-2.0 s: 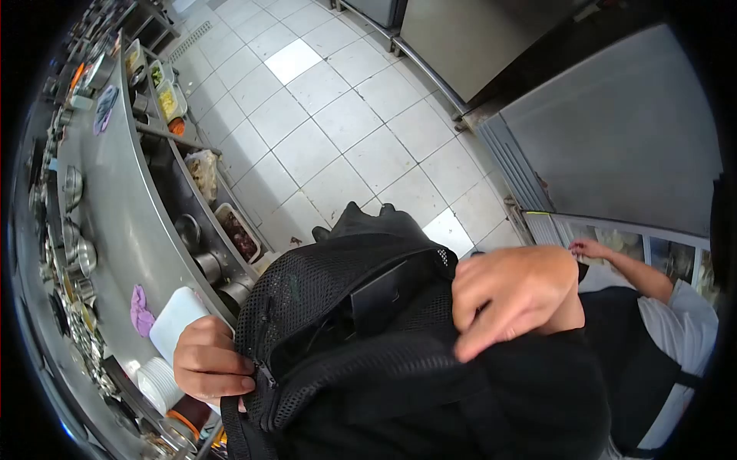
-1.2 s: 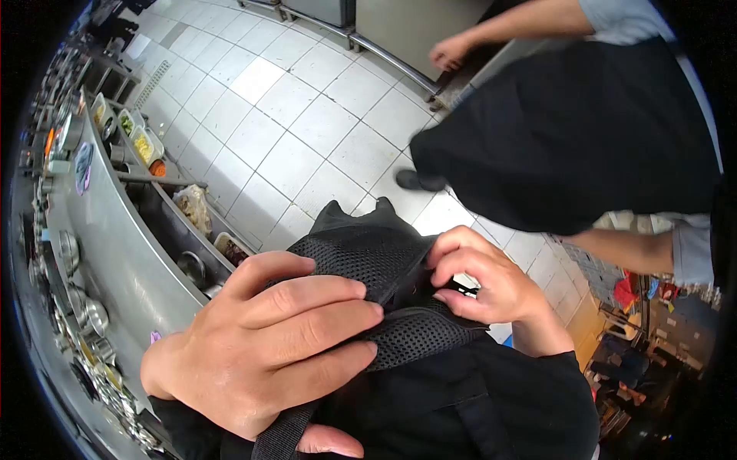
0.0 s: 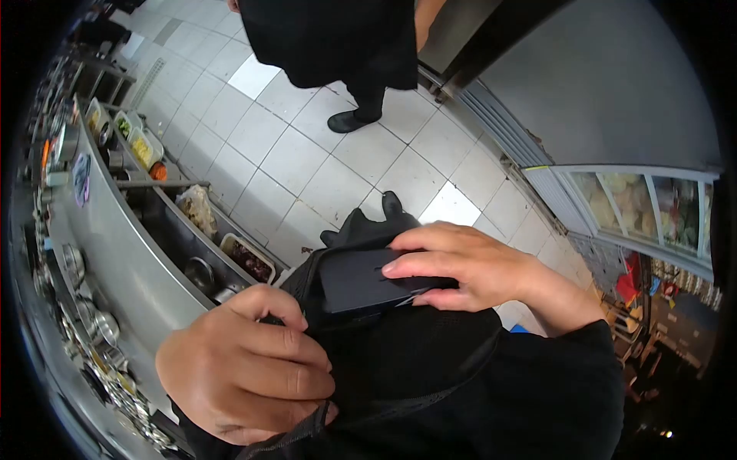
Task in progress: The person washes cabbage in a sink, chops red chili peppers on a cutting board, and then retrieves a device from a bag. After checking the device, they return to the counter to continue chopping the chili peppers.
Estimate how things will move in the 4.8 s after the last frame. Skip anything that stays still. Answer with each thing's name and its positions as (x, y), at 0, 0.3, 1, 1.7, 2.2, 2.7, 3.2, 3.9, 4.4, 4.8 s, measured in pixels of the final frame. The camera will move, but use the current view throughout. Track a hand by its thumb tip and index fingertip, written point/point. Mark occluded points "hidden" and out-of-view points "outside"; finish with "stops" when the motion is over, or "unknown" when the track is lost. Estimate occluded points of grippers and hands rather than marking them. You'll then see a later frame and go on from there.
black box-shaped device: (374, 279) (362, 286) (336, 290) (340, 305) (341, 318) (347, 319) (344, 315) (338, 314) (337, 320) (336, 324)
left hand: (310, 431)/(315, 411) (268, 441)/(287, 418) (266, 421)/(274, 405) (266, 432)/(271, 414) (272, 448)/(273, 428) (271, 445)/(272, 424) (263, 438)/(270, 419) (257, 437)/(263, 418) (256, 438)/(265, 422) (259, 442)/(264, 425)
right hand: (426, 300)/(388, 268) (415, 304)/(368, 281) (392, 307)/(335, 280) (393, 320)/(336, 272) (393, 333)/(339, 281) (398, 328)/(344, 277) (394, 325)/(338, 277) (389, 329)/(337, 273) (387, 336)/(337, 278) (386, 342)/(336, 284)

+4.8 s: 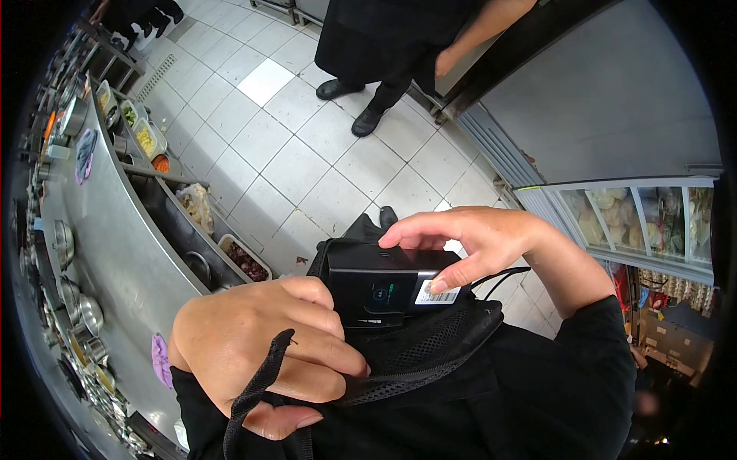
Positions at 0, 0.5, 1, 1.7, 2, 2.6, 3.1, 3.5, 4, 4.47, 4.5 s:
left hand: (308, 413)/(315, 391) (271, 344)/(298, 336) (254, 304)/(251, 306) (228, 364)/(239, 360) (205, 370)/(213, 363) (174, 405)/(171, 391) (196, 374)/(205, 377) (124, 256)/(119, 241) (93, 129)/(96, 122) (83, 112)/(83, 101) (85, 109)/(86, 102)
right hand: (436, 297)/(386, 244) (442, 300)/(396, 251) (419, 286)/(388, 247) (394, 301)/(379, 234) (357, 267)/(353, 231) (225, 390)/(189, 356) (184, 357)/(185, 355) (202, 113)/(208, 117) (277, 40)/(279, 44) (247, 42)/(245, 46) (248, 45)/(247, 49)

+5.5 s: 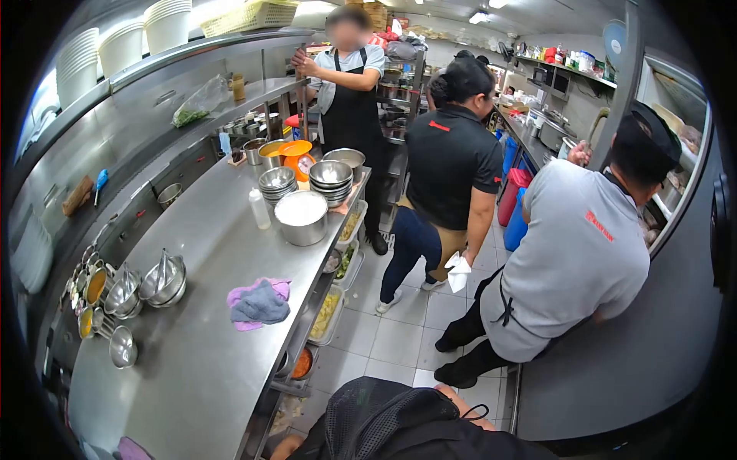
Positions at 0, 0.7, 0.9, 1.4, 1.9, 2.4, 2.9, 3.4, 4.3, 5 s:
left hand: (322, 426)/(322, 429) (318, 437)/(315, 442) (314, 441)/(311, 446) (310, 446)/(306, 448) (301, 455)/(298, 456) outside outside outside outside unknown
right hand: (428, 393)/(428, 395) (432, 381)/(433, 384) (429, 379)/(430, 380) (423, 370)/(425, 371) (396, 390)/(400, 388) (371, 387)/(374, 384) (333, 368)/(342, 361) (306, 432)/(307, 428) outside unknown

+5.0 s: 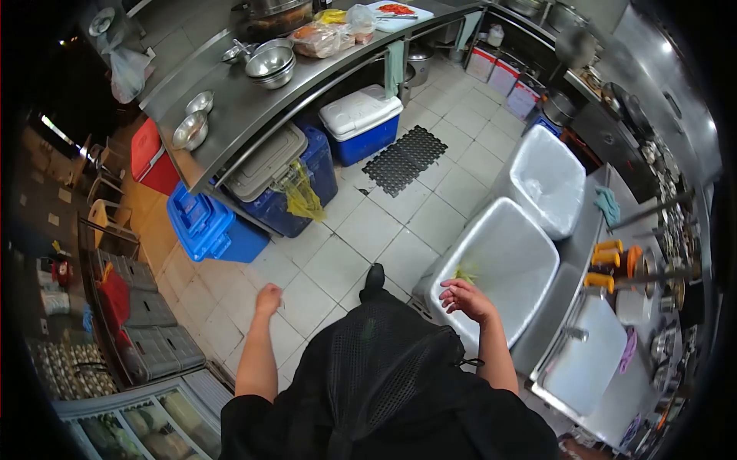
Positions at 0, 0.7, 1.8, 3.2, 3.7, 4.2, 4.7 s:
steel cleaver: (394, 17) (394, 17) (394, 17) (387, 1) (396, 4) stops
bunch of red chili peppers: hidden hidden hidden (355, 0) (371, 7) (371, 15) (370, 15)
left hand: (281, 290)/(280, 294) (312, 221)/(308, 226) (353, 21)/(349, 21) outside/(353, 0) (373, 3)/(371, 6) (369, 13)/(362, 12) (376, 13)/(372, 16)
right hand: (451, 287)/(442, 285) (419, 162)/(419, 166) (456, 91)/(456, 94) (407, 4)/(405, 6) (414, 8)/(411, 9) stops

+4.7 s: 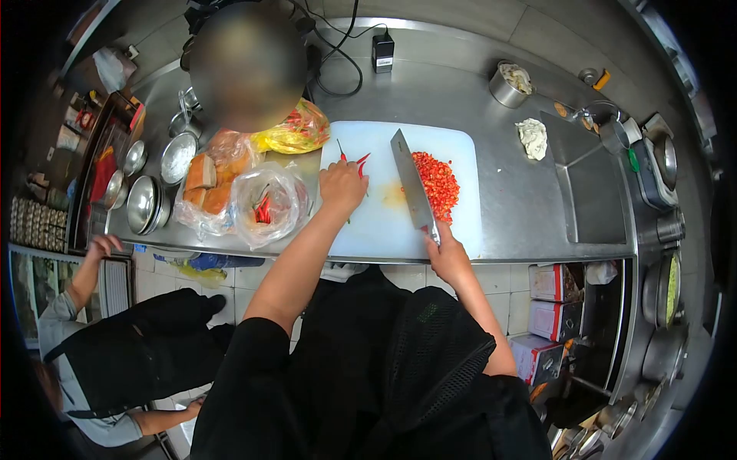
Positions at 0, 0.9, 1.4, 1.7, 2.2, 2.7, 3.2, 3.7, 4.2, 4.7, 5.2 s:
steel cleaver: (413, 187) (415, 186) (416, 185) (416, 184) (418, 184) (415, 185) (394, 163) (395, 162) (395, 161) (411, 163) (403, 163)
bunch of red chili peppers: (355, 170) (367, 191) (367, 186) (369, 187) (368, 194) (370, 191) (382, 192) (392, 192) stops
left hand: (365, 177)/(352, 177) (359, 188)/(358, 185) (359, 183)/(358, 179) (360, 181)/(361, 177) (381, 166)/(378, 162) (362, 194)/(363, 186) (376, 197)/(376, 192) (387, 198)/(388, 193) (389, 198)/(389, 193) (382, 156)/(380, 152) (378, 187)/(376, 176)
right hand: (426, 240)/(435, 224) (422, 242)/(435, 228) (427, 240)/(436, 224) (426, 240)/(436, 223) (425, 240)/(435, 225) (426, 237)/(435, 223) (412, 205)/(423, 201) (413, 205)/(418, 204) (410, 199)/(417, 195) (415, 205)/(421, 203) (413, 206)/(419, 203)

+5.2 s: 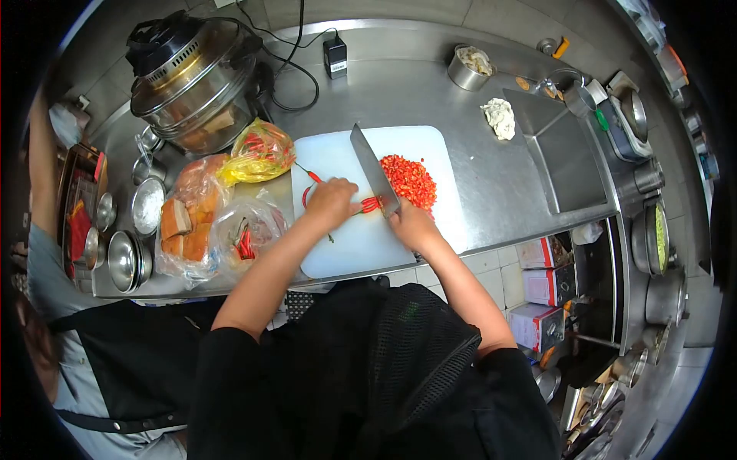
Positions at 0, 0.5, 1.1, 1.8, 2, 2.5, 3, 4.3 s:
left hand: (355, 201)/(351, 190) (360, 205)/(362, 203) stops

